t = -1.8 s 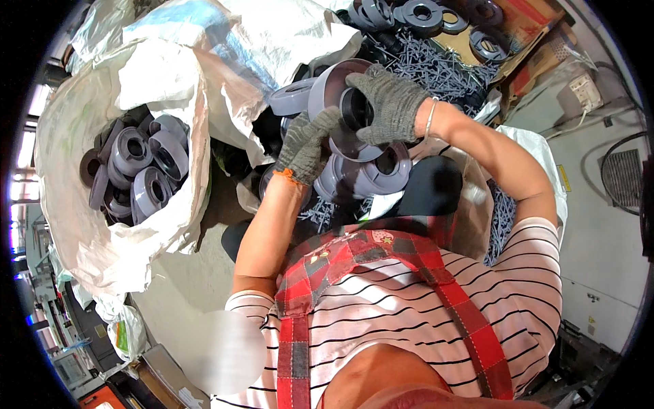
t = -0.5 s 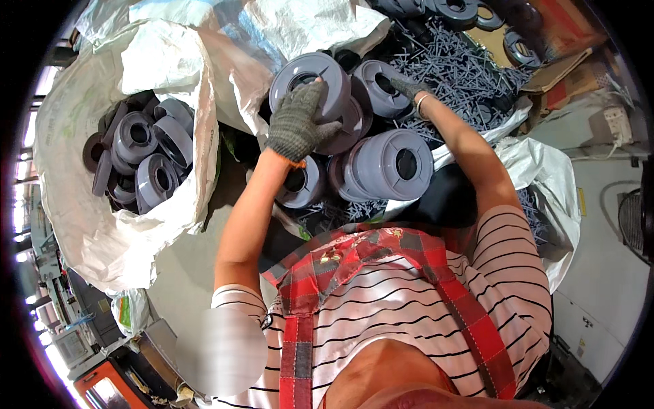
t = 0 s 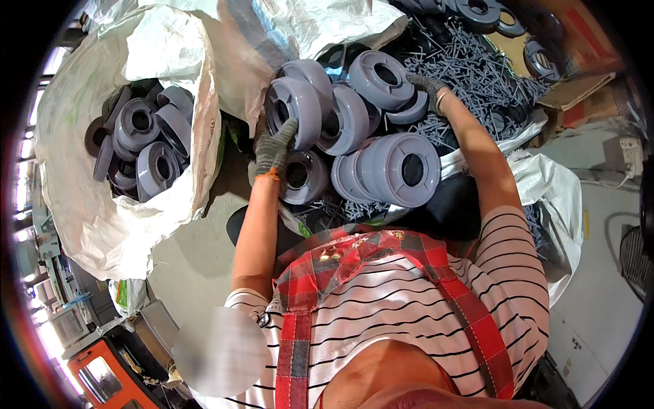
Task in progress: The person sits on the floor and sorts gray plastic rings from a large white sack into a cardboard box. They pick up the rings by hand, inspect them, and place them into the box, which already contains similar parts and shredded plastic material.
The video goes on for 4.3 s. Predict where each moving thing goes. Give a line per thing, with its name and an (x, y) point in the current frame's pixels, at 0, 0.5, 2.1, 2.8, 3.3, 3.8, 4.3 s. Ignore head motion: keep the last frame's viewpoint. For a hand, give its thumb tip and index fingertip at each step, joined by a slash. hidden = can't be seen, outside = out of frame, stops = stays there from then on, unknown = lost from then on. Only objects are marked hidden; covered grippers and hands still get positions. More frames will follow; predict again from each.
gray plastic ring: (293, 110) (297, 110) (316, 120) hidden hidden hidden hidden
gray plastic ring: (408, 105) (429, 54) (409, 39) hidden hidden hidden hidden
gray plastic ring: (300, 176) (300, 176) (300, 176) (300, 176) (305, 178) (316, 164) (353, 165)
gray plastic ring: hidden hidden hidden (372, 120) (372, 120) (393, 104) (397, 159)
gray plastic ring: hidden hidden hidden (386, 122) (407, 78) (412, 80) (430, 110)
left hand: (295, 119)/(273, 106) (273, 103)/(279, 94) (313, 141)/(313, 123) (199, 218)/(201, 193) (301, 171)/(290, 143) (308, 180)/(311, 177) (341, 172)/(351, 160)
right hand: (407, 76)/(400, 85) (438, 46)/(437, 36) (440, 57)/(422, 50) (262, 84)/(266, 44) (405, 95)/(433, 64) (418, 90)/(433, 68) (436, 118)/(447, 91)

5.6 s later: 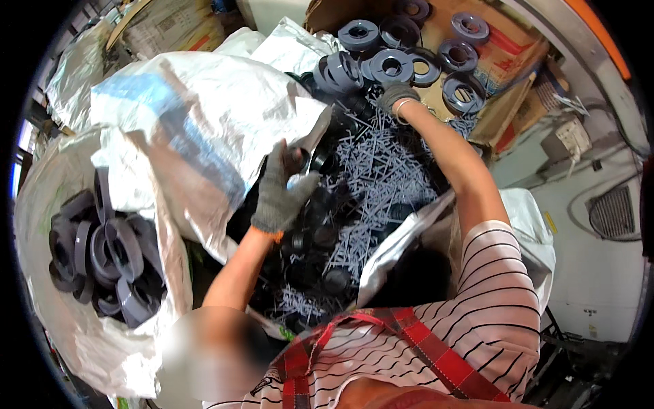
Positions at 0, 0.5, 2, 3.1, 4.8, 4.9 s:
large white woven sack with green print: (102, 261) (102, 261) (102, 261) (95, 256) (35, 166) (35, 166)
white sack with blue stripe: (204, 133) (204, 133) (204, 133) (204, 133) (154, 129) (172, 121)
left hand: (312, 175)/(286, 141) (351, 64)/(328, 61) (266, 259)/(256, 241) unknown
right hand: (383, 94)/(388, 87) (395, 67)/(403, 46) (231, 172)/(225, 173) (60, 183)/(65, 177) (136, 319)/(154, 321) (165, 358)/(185, 359)

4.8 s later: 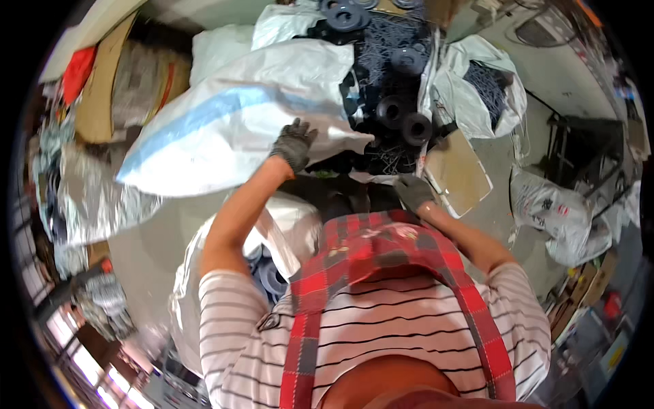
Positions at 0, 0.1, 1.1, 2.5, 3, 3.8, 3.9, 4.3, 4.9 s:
white sack with blue stripe: (240, 118) (244, 105) (234, 122) (157, 126) (144, 114) (158, 106) (160, 109) (160, 129) (160, 129)
left hand: (295, 156)/(301, 128) (316, 143)/(327, 117) (211, 169)/(218, 159) (119, 159)/(116, 145) (193, 157)/(188, 148) (152, 125)/(162, 124) (149, 126)/(160, 125) unknown
right hand: (382, 174)/(383, 175) (404, 183)/(406, 184) (360, 104)/(369, 111) (153, 118)/(156, 115) (147, 147)/(150, 144) (315, 174)/(323, 171) (328, 177)/(336, 174) (423, 234)/(424, 233) unknown

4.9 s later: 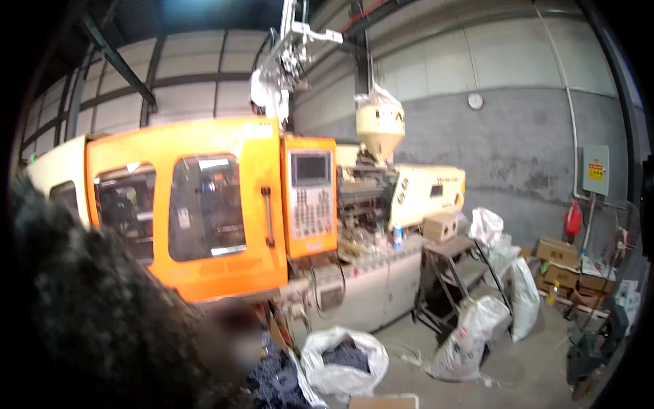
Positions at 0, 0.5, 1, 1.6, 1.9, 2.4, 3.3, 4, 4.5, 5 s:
left hand: (377, 365)/(390, 341) (358, 355)/(367, 328) (366, 407)/(358, 391) outside outside outside/(450, 408) outside outside outside outside

